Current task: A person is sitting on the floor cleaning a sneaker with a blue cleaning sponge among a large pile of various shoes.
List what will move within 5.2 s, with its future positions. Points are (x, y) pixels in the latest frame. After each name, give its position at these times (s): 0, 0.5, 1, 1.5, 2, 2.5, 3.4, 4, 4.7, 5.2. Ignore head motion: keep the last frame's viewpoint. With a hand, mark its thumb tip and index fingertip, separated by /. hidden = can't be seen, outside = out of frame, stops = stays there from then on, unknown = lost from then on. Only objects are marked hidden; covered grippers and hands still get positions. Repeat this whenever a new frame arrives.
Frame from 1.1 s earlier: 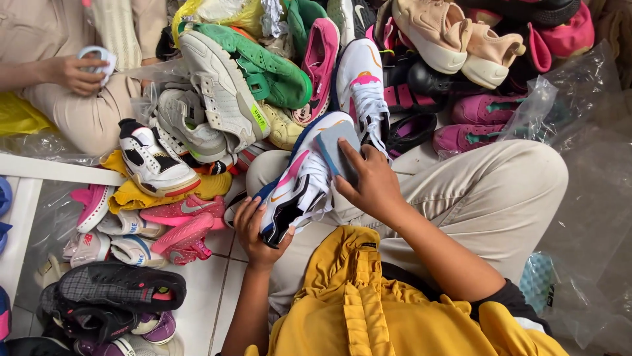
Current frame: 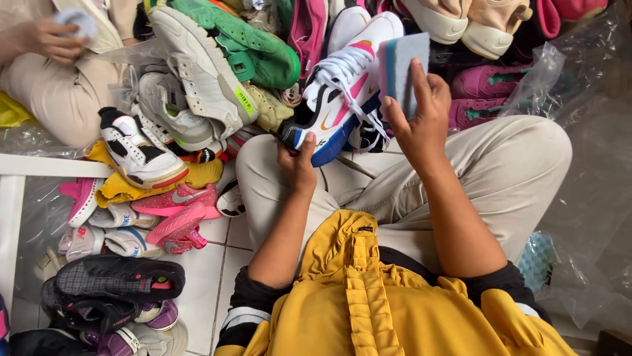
white sneaker with pink accents and blue sole: (341, 89) (343, 74) (350, 77) (351, 81) (339, 78) (345, 89) (340, 87) (328, 95) (338, 91) (339, 97)
blue cleaning sponge: (405, 71) (333, 136) (358, 114) (321, 149) (356, 125) (409, 34) (313, 161) (369, 77) (311, 179) (390, 64)
left hand: (310, 135)/(298, 127) (305, 136)/(290, 130) (306, 148)/(293, 134) (297, 146)/(293, 133) (288, 143)/(292, 136) (291, 142)/(293, 135) (278, 142)/(282, 136) (282, 138)/(286, 129) (287, 140)/(291, 136) (293, 141)/(294, 131)
right hand: (389, 101)/(417, 63) (322, 169)/(338, 127) (356, 142)/(371, 104) (315, 182)/(323, 143) (376, 162)/(365, 115) (399, 61)/(413, 21) (313, 197)/(311, 158) (355, 114)/(374, 71) (318, 208)/(312, 171) (374, 99)/(398, 62)

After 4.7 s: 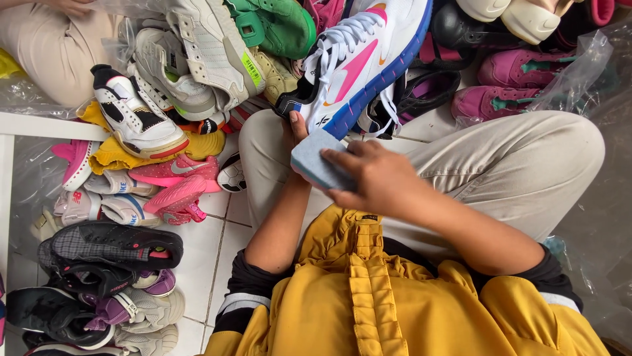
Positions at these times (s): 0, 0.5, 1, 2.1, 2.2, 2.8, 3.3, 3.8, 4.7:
white sneaker with pink accents and blue sole: (357, 63) (359, 70) (371, 58) (370, 79) (376, 75) (375, 86) (389, 85) (403, 80) (398, 91)
blue cleaning sponge: (323, 161) (424, 37) (335, 125) (423, 30) (451, 18) (421, 23) (464, 20) (371, 80) (488, 19)
left hand: (297, 114)/(301, 110) (303, 116)/(305, 105) (303, 114)/(300, 100) (325, 127)/(312, 97) (329, 128)/(315, 98) (353, 136)/(328, 99) (359, 168)/(347, 124) (371, 152)/(380, 144) (360, 137)/(372, 132)
right hand: (329, 194)/(324, 153) (399, 77)/(434, 35) (326, 168)/(344, 122) (428, 61)/(434, 19) (447, 46)/(459, 4) (430, 47)/(434, 13) (458, 43)/(480, 5) (383, 112)/(380, 79) (482, 40)/(504, 0)

